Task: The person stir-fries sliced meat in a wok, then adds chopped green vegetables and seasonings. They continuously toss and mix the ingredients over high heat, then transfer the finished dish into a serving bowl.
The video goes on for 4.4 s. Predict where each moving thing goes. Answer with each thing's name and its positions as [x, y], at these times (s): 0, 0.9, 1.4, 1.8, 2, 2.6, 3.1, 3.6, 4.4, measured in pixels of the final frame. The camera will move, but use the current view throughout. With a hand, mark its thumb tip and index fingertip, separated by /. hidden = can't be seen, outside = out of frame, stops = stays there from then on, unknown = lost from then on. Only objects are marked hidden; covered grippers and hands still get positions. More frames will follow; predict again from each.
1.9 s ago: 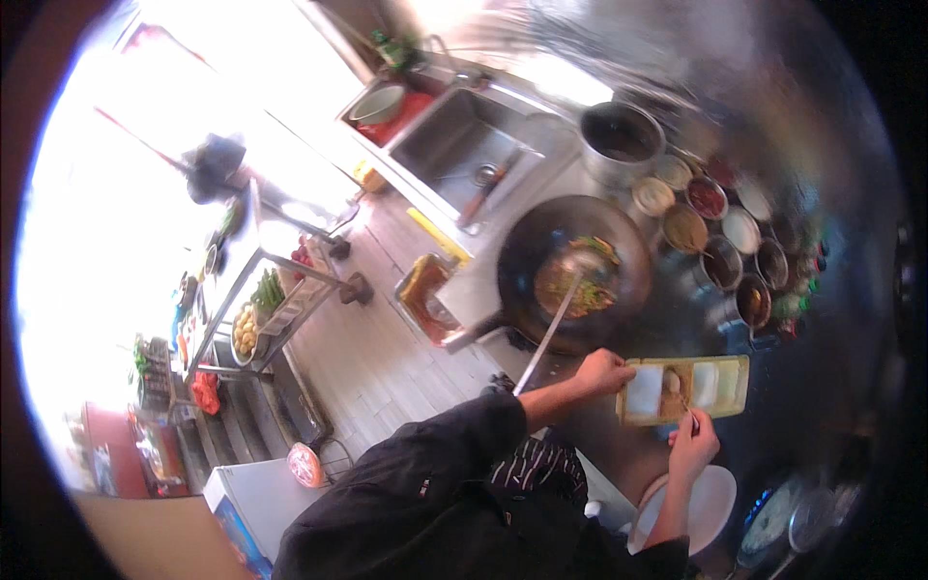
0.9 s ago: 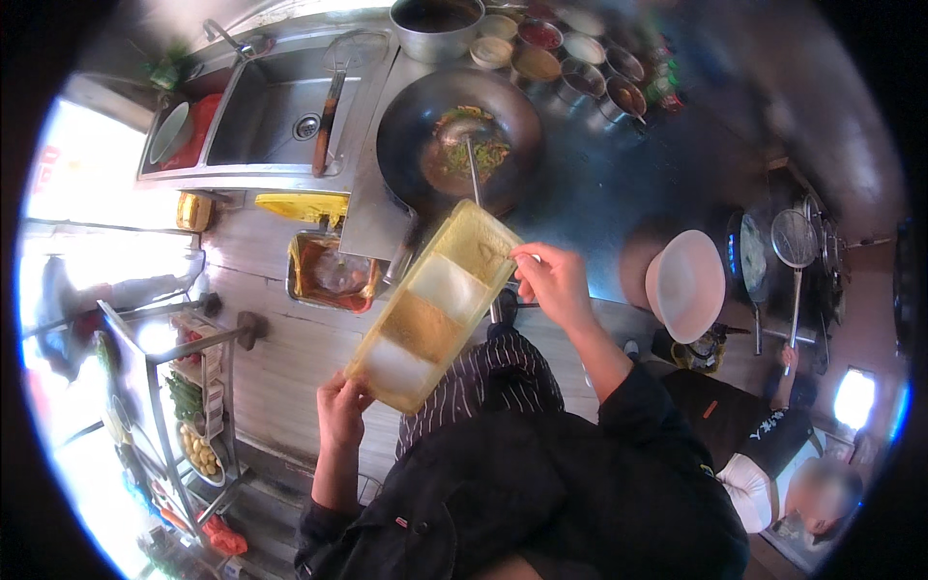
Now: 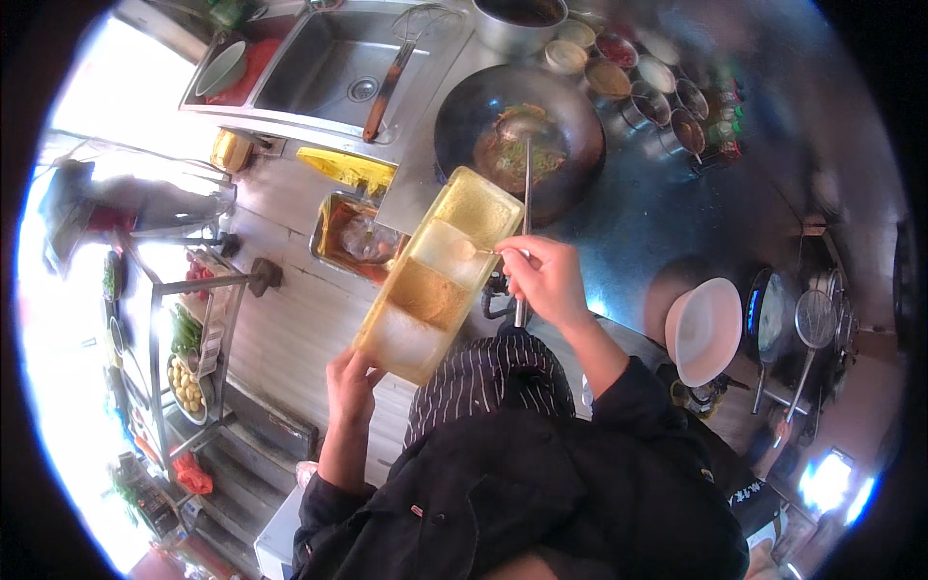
yellow four-compartment seasoning box: [439, 275] [406, 272] [450, 262] [433, 268] [404, 270] [435, 244] [469, 243] [463, 245] [454, 245]
small metal spoon: [480, 251] [519, 202] [455, 275] [469, 263] [505, 200] [453, 303] [460, 309] [480, 297] [457, 304]
left hand: [367, 352]/[379, 349] [350, 352]/[363, 347] [382, 337]/[396, 332] [374, 346]/[387, 338] [355, 352]/[367, 345] [378, 322]/[393, 317] [403, 315]/[419, 312] [408, 317]/[420, 313] [386, 323]/[399, 320]
right hand: [507, 253]/[498, 252] [558, 204]/[548, 204] [477, 277]/[470, 277] [505, 253]/[491, 255] [542, 207]/[530, 206] [479, 301]/[468, 303] [489, 307]/[475, 308] [500, 301]/[490, 302] [490, 303]/[477, 304]

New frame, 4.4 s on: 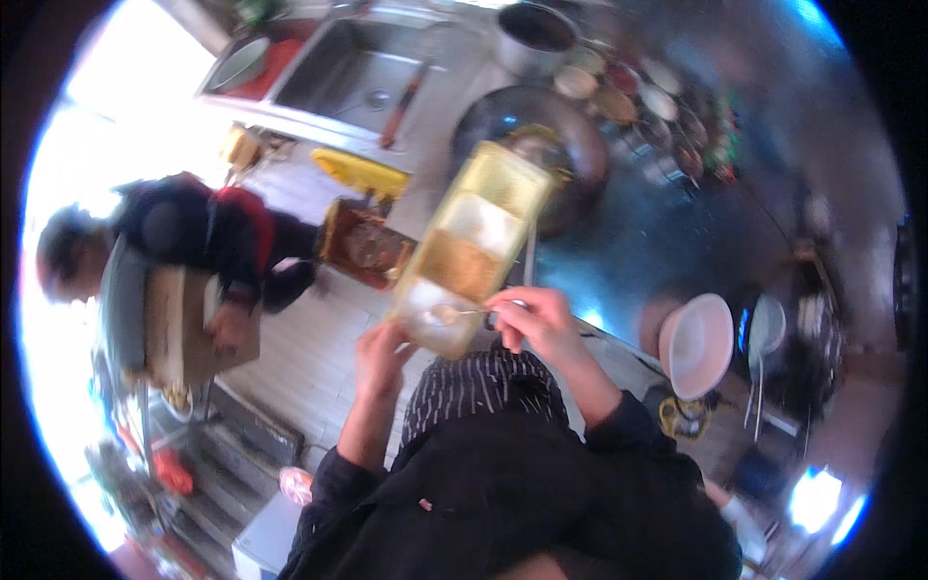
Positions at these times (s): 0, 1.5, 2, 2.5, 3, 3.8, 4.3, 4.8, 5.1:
yellow four-compartment seasoning box: [471, 249] [415, 263] [568, 260] [654, 253] [679, 197] stops
small metal spoon: [463, 312] [515, 215] [687, 201] stops
black wok: [531, 159] [531, 159] [531, 159] [531, 159] [531, 159] [522, 167] [512, 178] [518, 174] [508, 194]
long-handled metal ladle: [531, 239] [531, 239] [531, 239] [531, 239] [531, 239] [541, 244] [567, 247] [561, 249] [540, 265]
left hand: [396, 323]/[409, 321] [364, 342]/[371, 346] [461, 313]/[469, 312] [531, 353]/[526, 353] [411, 266]/[403, 264] [481, 272]/[473, 273] [469, 305]/[463, 303] [475, 287]/[467, 290] [457, 318]/[449, 319]
right hand: [503, 306]/[489, 307] [554, 221]/[545, 222] [560, 298]/[557, 296] [636, 268]/[632, 269] [570, 262]/[562, 266] [564, 317]/[571, 282] [570, 332]/[573, 309] [565, 330]/[571, 307] [556, 358]/[560, 329]

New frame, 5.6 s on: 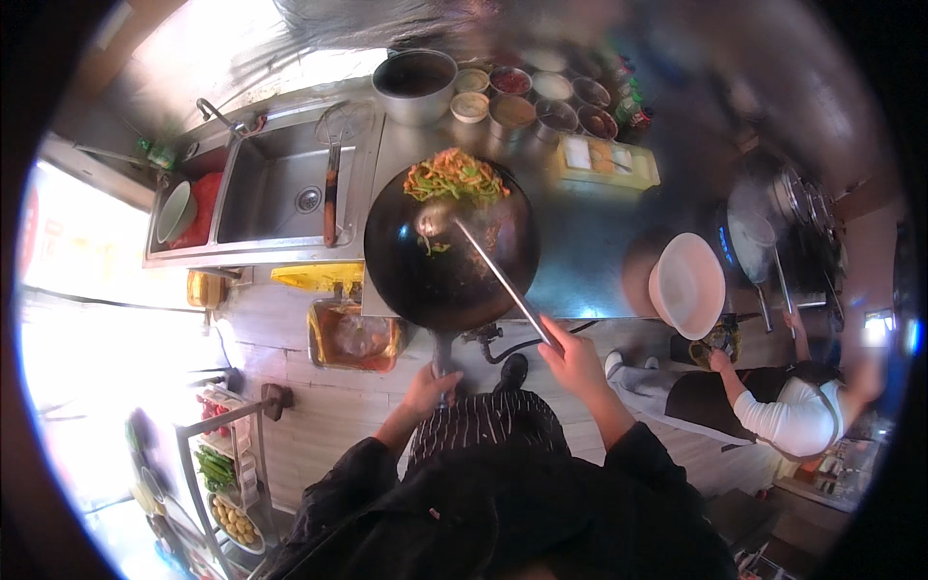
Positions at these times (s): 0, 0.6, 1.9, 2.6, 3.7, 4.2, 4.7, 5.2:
black wok: [451, 244] [458, 207] [453, 215] [455, 222] [456, 206] [449, 228] [455, 232] [456, 210]
long-handled metal ladle: [496, 273] [533, 233] [498, 263] [522, 310] [503, 242] [524, 314] [498, 278] [522, 285]
left hand: [459, 372]/[453, 376] [454, 326]/[452, 332] [459, 317]/[453, 323] [467, 325]/[463, 328] [453, 317]/[451, 321] [479, 338]/[475, 341] [462, 357]/[458, 359] [459, 316]/[454, 322]
right hand: [541, 347]/[544, 316] [548, 289]/[545, 272] [549, 331]/[544, 307] [592, 353]/[578, 337] [520, 276]/[515, 281] [614, 356]/[599, 348] [547, 339]/[546, 316] [555, 340]/[547, 333]

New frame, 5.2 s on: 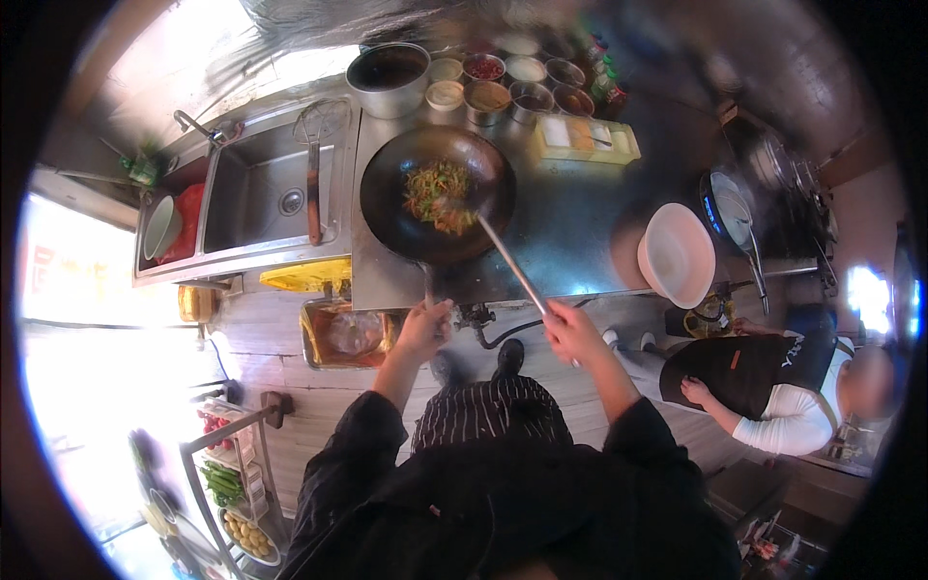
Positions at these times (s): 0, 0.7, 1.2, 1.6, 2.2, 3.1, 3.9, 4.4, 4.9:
black wok: [438, 196] [439, 232] [440, 193] [435, 202] [436, 226] [437, 195] [439, 224] [440, 191] [444, 186]
long-handled metal ladle: [509, 261] [488, 251] [520, 214] [498, 248] [491, 237] [478, 247] [483, 278] [510, 224] [448, 254]
left hand: [450, 302]/[445, 308] [453, 362]/[450, 365] [447, 306]/[446, 309] [459, 308]/[454, 310] [460, 348]/[457, 351] [453, 301]/[448, 305] [456, 344]/[455, 347] [447, 330]/[447, 326] [444, 324]/[452, 341]
right hand: [548, 317]/[539, 311] [542, 320]/[543, 297] [537, 274]/[531, 276] [566, 284]/[556, 273] [542, 306]/[543, 283] [535, 288]/[525, 277] [542, 339]/[540, 328] [524, 278]/[521, 276] [492, 325]/[491, 325]

